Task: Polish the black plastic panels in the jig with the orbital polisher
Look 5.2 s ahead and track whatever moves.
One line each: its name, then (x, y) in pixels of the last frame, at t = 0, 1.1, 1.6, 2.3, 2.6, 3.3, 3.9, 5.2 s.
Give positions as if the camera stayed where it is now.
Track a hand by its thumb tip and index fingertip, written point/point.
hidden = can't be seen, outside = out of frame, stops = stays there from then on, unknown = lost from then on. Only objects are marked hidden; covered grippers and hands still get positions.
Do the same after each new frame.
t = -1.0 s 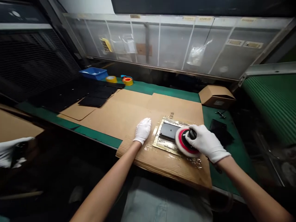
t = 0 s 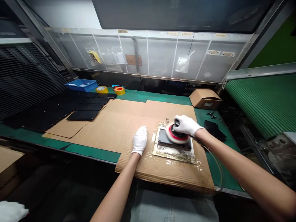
orbital polisher with red and white pad: (177, 133) (163, 137) (167, 134) (165, 131) (165, 143) (167, 146) (186, 136) (181, 132)
right hand: (175, 127)/(175, 124) (162, 130)/(164, 127) (163, 127)/(164, 126) (163, 127)/(164, 123) (164, 138)/(164, 134) (166, 140)/(165, 136) (186, 134)/(186, 130) (181, 130)/(182, 125)

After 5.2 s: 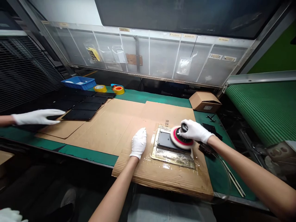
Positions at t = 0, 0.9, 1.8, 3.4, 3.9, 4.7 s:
orbital polisher with red and white pad: (182, 136) (177, 126) (187, 125) stops
black plastic panel: (171, 141) (171, 141) (169, 163) hidden (107, 129) (107, 129)
slim metal trimming knife: (233, 179) (233, 179) (233, 179) (233, 179) (233, 179) outside
left hand: (144, 133)/(146, 129) (144, 133)/(145, 129) (159, 151)/(177, 146) unknown
right hand: (182, 134)/(182, 128) (177, 122)/(179, 117) (172, 152)/(168, 141) outside (216, 198)/(203, 165) outside/(218, 214)

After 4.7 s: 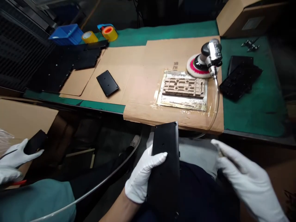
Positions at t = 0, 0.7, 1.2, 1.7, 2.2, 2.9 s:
black plastic panel: (164, 170) (165, 197) (165, 195) (153, 168) (171, 76) (183, 85)
slim metal trimming knife: (230, 160) (194, 201) (191, 205) hidden hidden (243, 104)
left hand: (169, 155)/(170, 147) (169, 183)/(169, 177) (169, 182)/(169, 175) (153, 150)/(155, 142) (181, 69)/(180, 69) (185, 100)/(193, 79)
right hand: (219, 163)/(217, 143) (190, 205)/(182, 185) (192, 211)/(181, 193) unknown

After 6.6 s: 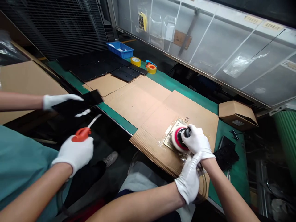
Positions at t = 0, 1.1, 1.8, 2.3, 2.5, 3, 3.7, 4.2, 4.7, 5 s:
orbital polisher with red and white pad: (182, 138) (192, 137) (189, 136) (180, 138) (188, 139) (197, 144) (184, 127) (192, 131) (198, 146) (201, 144)
right hand: (184, 131)/(188, 127) (191, 136)/(197, 131) (190, 133)/(194, 128) (183, 133)/(186, 128) (189, 135)/(193, 129) (197, 143)/(203, 138) (185, 123)/(188, 120) (193, 126)/(196, 123) (201, 141)/(204, 137) (203, 140)/(206, 135)

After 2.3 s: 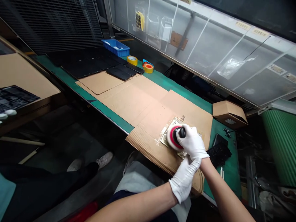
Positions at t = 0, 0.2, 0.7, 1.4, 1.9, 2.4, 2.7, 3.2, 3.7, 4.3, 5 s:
orbital polisher with red and white pad: (177, 136) (184, 137) (193, 142) (180, 126) (188, 129) (194, 144) (197, 142) (194, 141) (180, 124) (191, 132) (192, 138)
left hand: (201, 157)/(200, 146) (205, 162)/(203, 149) (218, 174)/(213, 155) (208, 161)/(202, 146) (178, 151)/(177, 145) (148, 122)/(148, 117) stops
right hand: (179, 131)/(183, 126) (185, 133)/(190, 127) (193, 141)/(198, 136) (181, 122)/(184, 119) (190, 125)/(192, 122) (196, 139)/(200, 135) (198, 137)/(202, 133) (195, 136)/(198, 131) (181, 121)/(181, 116) (192, 127)/(193, 122) (194, 133)/(195, 129)

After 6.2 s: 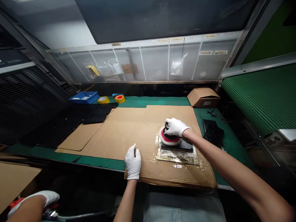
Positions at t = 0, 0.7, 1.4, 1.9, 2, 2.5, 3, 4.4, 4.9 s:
orbital polisher with red and white pad: (170, 135) (180, 133) (186, 136) (184, 132) (186, 133) (173, 142) (175, 140) (168, 147) (184, 149)
left hand: (137, 150)/(136, 145) (137, 150)/(136, 145) (137, 149)/(136, 145) (137, 150)/(136, 145) (137, 150)/(136, 145) (137, 150)/(136, 145) (137, 150)/(136, 145) (175, 148)/(176, 140) (202, 154)/(203, 144)
right hand: (168, 131)/(167, 126) (177, 130)/(177, 126) (186, 135)/(187, 129) (183, 132)/(184, 126) (183, 131)/(183, 125) (172, 138)/(171, 133) (174, 139)/(174, 134) unknown

